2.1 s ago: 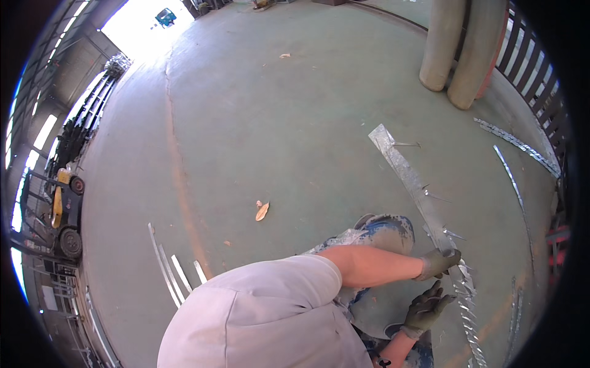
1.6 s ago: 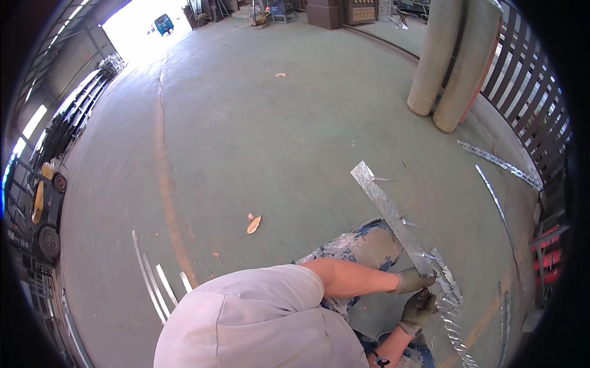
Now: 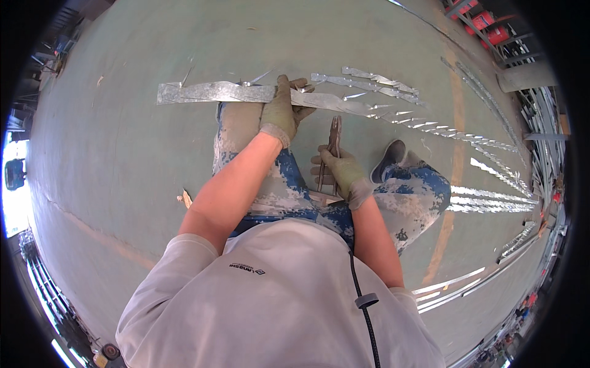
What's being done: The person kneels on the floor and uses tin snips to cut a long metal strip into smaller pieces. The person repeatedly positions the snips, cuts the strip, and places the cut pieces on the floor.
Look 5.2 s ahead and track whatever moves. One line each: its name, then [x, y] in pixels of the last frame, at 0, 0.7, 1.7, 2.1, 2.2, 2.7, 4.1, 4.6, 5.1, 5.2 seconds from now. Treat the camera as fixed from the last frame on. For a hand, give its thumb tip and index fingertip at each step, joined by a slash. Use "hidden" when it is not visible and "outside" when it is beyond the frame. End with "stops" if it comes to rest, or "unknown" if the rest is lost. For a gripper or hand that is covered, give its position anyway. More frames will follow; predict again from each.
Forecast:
metal snips (pliers): [334, 149] [342, 143] stops
left hand: [283, 77]/[305, 83] [281, 77]/[302, 84] [280, 77]/[301, 83] [281, 76]/[301, 83] [280, 76]/[301, 83] [279, 78]/[299, 85] [354, 117]/[356, 128] [354, 118]/[359, 129] [344, 115]/[351, 122] [339, 111]/[346, 119]
right hand: [323, 149]/[320, 151] [332, 142]/[330, 146] [335, 146]/[332, 145] [335, 145]/[332, 144] [334, 145]/[332, 144] [333, 150]/[335, 149] [348, 152]/[337, 156] [340, 154]/[341, 161] [343, 143]/[337, 154] [343, 143]/[336, 154]

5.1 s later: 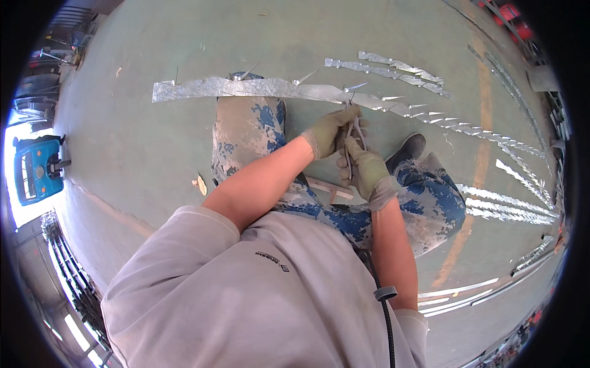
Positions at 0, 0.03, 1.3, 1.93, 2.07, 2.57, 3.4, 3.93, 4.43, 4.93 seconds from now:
metal snips (pliers): [352, 134] [353, 135] [339, 133] [338, 133] [339, 135] [343, 133] [339, 141] [333, 139] [333, 136] [310, 136]
left hand: [352, 106]/[361, 114] [347, 102]/[356, 110] [323, 85]/[332, 89] [325, 86]/[333, 89] [326, 86]/[334, 89] [333, 88]/[340, 94] [352, 112]/[353, 118] [346, 109]/[352, 115] [346, 109]/[350, 113] [320, 112]/[319, 108]
right hand: [348, 138]/[342, 149] [348, 139]/[341, 149] [335, 143]/[330, 146] [323, 147]/[321, 149] [322, 148]/[322, 150] [336, 147]/[342, 145] [334, 149]/[330, 155] [315, 149]/[321, 155] [331, 145]/[320, 150] [308, 148]/[303, 155]

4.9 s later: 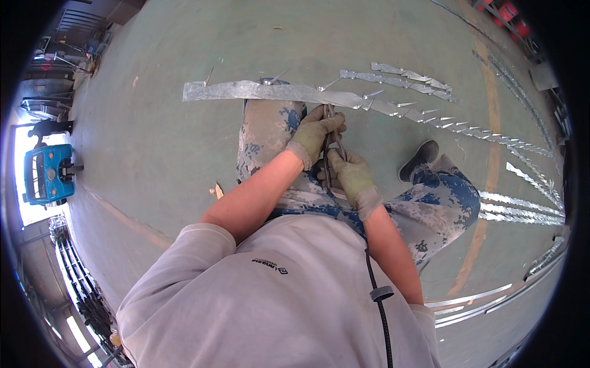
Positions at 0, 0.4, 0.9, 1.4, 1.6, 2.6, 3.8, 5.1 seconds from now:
long spiked metal strip: [365, 103] [364, 102] [363, 103] [363, 103] [363, 103] [366, 102] [363, 103] [389, 109]
metal snips (pliers): [331, 140] [329, 137] [329, 139] [329, 139] [329, 139] [336, 136] [333, 140] [318, 164]
left hand: [341, 117]/[339, 113] [338, 116]/[336, 113] [336, 115]/[337, 112] [337, 115]/[338, 112] [336, 114]/[337, 112] [350, 119]/[347, 123] [348, 116]/[350, 123] [306, 122]/[314, 102]
right hand: [329, 150]/[325, 158] [324, 147]/[321, 156] [320, 148]/[317, 153] [315, 147]/[313, 153] [314, 147]/[313, 153] [317, 161]/[321, 161] [329, 157]/[328, 167] [311, 154]/[313, 166]

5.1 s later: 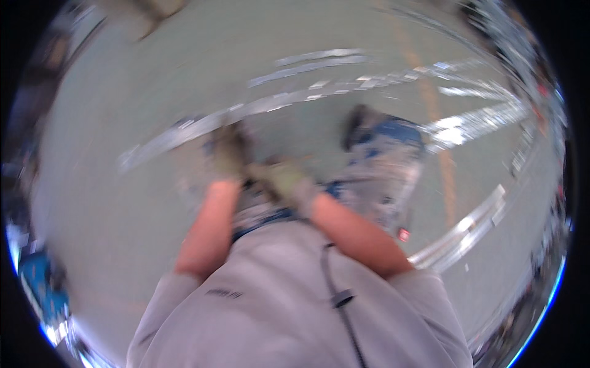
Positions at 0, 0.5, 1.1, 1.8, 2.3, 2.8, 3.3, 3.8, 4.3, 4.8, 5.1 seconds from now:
long spiked metal strip: [304, 95] [285, 90] [284, 95] [282, 96] [281, 96] [281, 97] [281, 92] [279, 97] [274, 101] stops
metal snips (pliers): [258, 173] [256, 137] [267, 145] [260, 146] [259, 144] [251, 145] [270, 132] [255, 143] [258, 152] [265, 145] [262, 139]
left hand: [235, 141]/[235, 120] [201, 110]/[216, 100] [202, 104]/[222, 97] [214, 105]/[226, 96] [215, 104]/[228, 96] [219, 104]/[230, 96] [222, 98]/[231, 92] [226, 98]/[235, 92] [263, 121]/[243, 97] [229, 107]/[236, 101] [229, 102]/[236, 97]
right hand: [248, 167]/[255, 177] [250, 157]/[254, 167] [271, 159]/[265, 166] [261, 159]/[259, 161] [258, 158]/[258, 160] [241, 162]/[243, 163] [275, 151]/[284, 142] [242, 163]/[258, 160] [262, 160]/[250, 155] [265, 145]/[257, 151] [260, 144]/[261, 152]

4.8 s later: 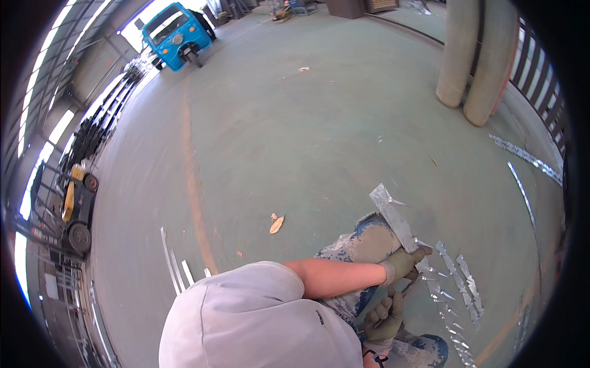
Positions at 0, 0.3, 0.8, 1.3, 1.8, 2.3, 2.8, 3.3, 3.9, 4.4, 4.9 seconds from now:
metal snips (pliers): [400, 296] [404, 291] [408, 292] [405, 289] [389, 283] [385, 272] [386, 270] [388, 268] [393, 264] [384, 269] [397, 272]
left hand: [423, 251]/[427, 252] [427, 249]/[430, 250] [430, 254]/[430, 252] [403, 205]/[415, 215] [403, 202]/[417, 215] [405, 204]/[417, 216] [407, 208]/[417, 217] [411, 215]/[414, 220] [411, 229]/[415, 225] [413, 246]/[411, 254] [422, 242]/[419, 248]
right hand: [400, 296]/[394, 291] [399, 292]/[393, 293] [404, 291]/[397, 291] [401, 288]/[396, 282] [384, 285]/[374, 282] [379, 273]/[373, 272] [376, 267]/[370, 269] [371, 268]/[368, 268] [379, 265]/[378, 269] [389, 269]/[376, 263] [394, 283]/[383, 273]

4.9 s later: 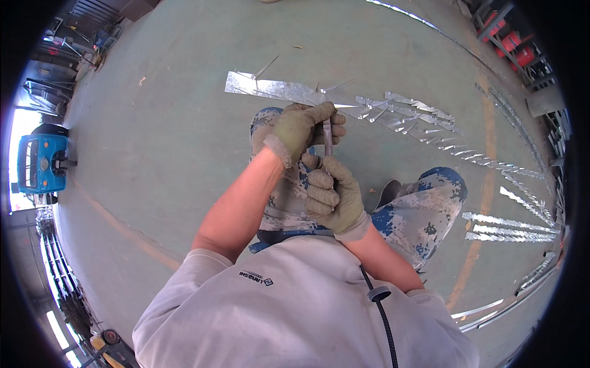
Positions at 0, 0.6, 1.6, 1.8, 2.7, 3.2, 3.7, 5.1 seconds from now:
long spiked metal strip: [387, 121] [381, 120] [387, 130] [388, 130] [388, 127] [384, 127] [377, 126] [379, 130]
metal snips (pliers): [328, 147] [320, 150] [318, 149] [318, 147] [336, 139] [327, 148] [312, 148] [328, 140]
left hand: [325, 103]/[331, 111] [288, 96]/[300, 92] [274, 86]/[287, 83] [269, 83]/[287, 84] [261, 85]/[285, 88] [264, 84]/[286, 87] [271, 86]/[290, 87] [295, 86]/[305, 85]
right hand: [332, 158]/[311, 159] [305, 166]/[305, 172] [299, 156]/[299, 162] [304, 156]/[302, 160] [331, 145]/[319, 150] [321, 157]/[311, 167] [308, 155]/[303, 166] [325, 158]/[337, 151]

